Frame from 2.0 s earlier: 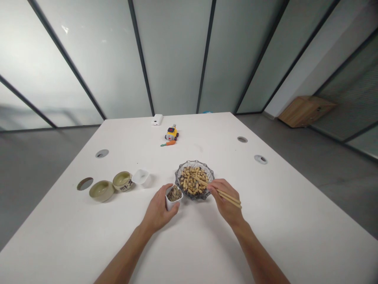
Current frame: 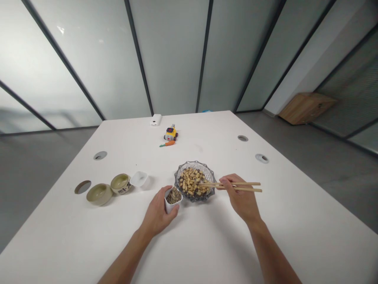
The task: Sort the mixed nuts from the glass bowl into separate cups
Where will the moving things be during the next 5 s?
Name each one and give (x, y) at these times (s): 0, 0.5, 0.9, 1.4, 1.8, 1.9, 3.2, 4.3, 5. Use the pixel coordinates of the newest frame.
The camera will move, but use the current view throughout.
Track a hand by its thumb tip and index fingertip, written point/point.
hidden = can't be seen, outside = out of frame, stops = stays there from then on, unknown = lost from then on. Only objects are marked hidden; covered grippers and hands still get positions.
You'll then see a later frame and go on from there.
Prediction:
wooden chopsticks: (230, 186) (214, 189) (221, 189) (227, 191) (234, 190) (233, 189) (237, 253) (300, 223) (211, 196)
white square cup of seeds: (173, 199) (173, 199) (173, 199) (173, 199) (173, 200) (173, 200) (206, 236) (241, 190) (241, 190)
white square cup for peanuts: (141, 181) (141, 181) (141, 181) (141, 181) (141, 181) (141, 181) hidden (159, 191) (169, 200)
left hand: (175, 204)/(172, 188) (175, 205)/(172, 188) (175, 205)/(173, 188) (175, 206)/(172, 188) (174, 205)/(171, 188) (174, 205)/(171, 188) (210, 258)/(206, 220) (160, 192)/(156, 181) (167, 210)/(168, 187)
right hand: (222, 178)/(219, 183) (207, 185)/(204, 188) (212, 182)/(208, 184) (216, 183)/(213, 190) (225, 178)/(221, 187) (225, 178)/(220, 190) (204, 247)/(204, 218) (310, 225)/(258, 186) (204, 192)/(200, 192)

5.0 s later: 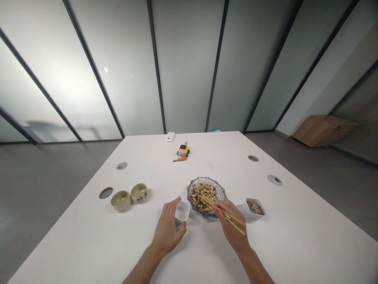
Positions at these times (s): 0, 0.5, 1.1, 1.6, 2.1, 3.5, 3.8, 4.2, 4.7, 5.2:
wooden chopsticks: (223, 212) (235, 211) (227, 206) (233, 210) (233, 208) (229, 210) (224, 213) (228, 213) (228, 214) (234, 215)
right hand: (216, 207)/(212, 207) (229, 204)/(223, 205) (220, 198)/(219, 197) (226, 202)/(221, 204) (226, 200)/(223, 203) (226, 204)/(222, 207) (221, 206)/(216, 210) (230, 206)/(223, 209) (223, 206)/(220, 210) (227, 207)/(224, 211)

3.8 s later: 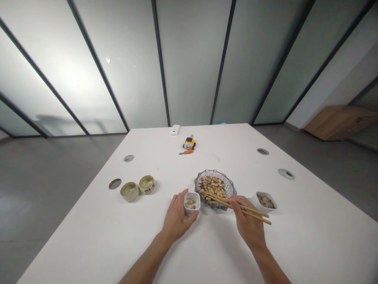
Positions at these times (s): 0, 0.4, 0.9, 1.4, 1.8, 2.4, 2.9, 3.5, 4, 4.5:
wooden chopsticks: (235, 206) (240, 206) (239, 207) (246, 208) (244, 206) (238, 206) (245, 209) (251, 212) (248, 208) (244, 209)
right hand: (232, 199)/(226, 202) (242, 199)/(234, 202) (234, 199)/(230, 203) (238, 200)/(234, 204) (238, 198)/(233, 202) (231, 199)/(228, 202) (238, 203)/(233, 206) (242, 204)/(237, 207) (242, 198)/(236, 201) (243, 202)/(235, 205)

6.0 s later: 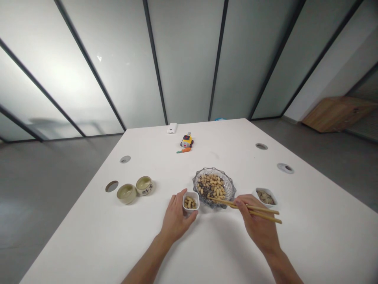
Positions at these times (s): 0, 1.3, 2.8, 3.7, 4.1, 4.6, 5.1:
wooden chopsticks: (245, 207) (252, 206) (252, 217) (212, 198) (183, 185) (181, 183) (176, 184)
white square cup for peanuts: (191, 202) (190, 202) (190, 202) (180, 206) (172, 213) stops
left hand: (192, 211)/(187, 191) (191, 211)/(187, 191) (192, 211)/(188, 191) (181, 213)/(176, 196) (173, 220)/(170, 202) stops
right hand: (236, 199)/(233, 205) (245, 197)/(242, 204) (243, 207)/(238, 211) (204, 199)/(202, 203) (177, 186)/(179, 188) (173, 182)/(177, 185) (168, 185)/(172, 187)

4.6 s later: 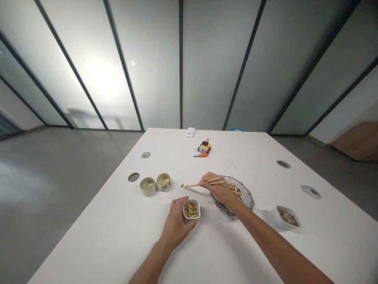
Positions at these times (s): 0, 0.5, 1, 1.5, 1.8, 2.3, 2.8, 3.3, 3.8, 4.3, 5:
wooden chopsticks: (204, 185) (200, 185) (202, 183) (195, 181) (197, 181) (241, 210) (229, 226) (227, 233) (228, 234) (228, 233) (231, 236)
peanut in shell: (182, 186) (182, 186) (182, 186) (182, 186) (179, 182) (193, 193) (194, 205) hidden hidden hidden hidden
right hand: (198, 182)/(200, 185) (193, 184)/(196, 187) (197, 182)/(198, 185) (189, 180)/(192, 183) (191, 180)/(193, 183) (230, 205)/(229, 209) (217, 223)/(216, 225) (213, 230)/(212, 234) (215, 230)/(213, 230) stops

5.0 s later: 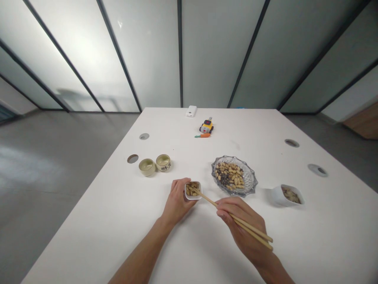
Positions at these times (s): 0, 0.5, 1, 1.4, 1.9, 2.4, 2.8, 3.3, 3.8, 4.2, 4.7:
wooden chopsticks: (233, 217) (229, 220) (230, 222) (233, 226) (236, 226) (232, 223) (230, 221) (228, 217) (231, 217) (299, 210) (280, 197)
right hand: (219, 209)/(215, 211) (216, 214)/(213, 219) (215, 217)/(212, 219) (217, 219)/(214, 220) (219, 219)/(216, 222) (217, 216)/(214, 221) (217, 213)/(214, 220) (215, 209)/(212, 214) (216, 209)/(213, 214) (278, 196)/(270, 198) (266, 188)/(261, 191)

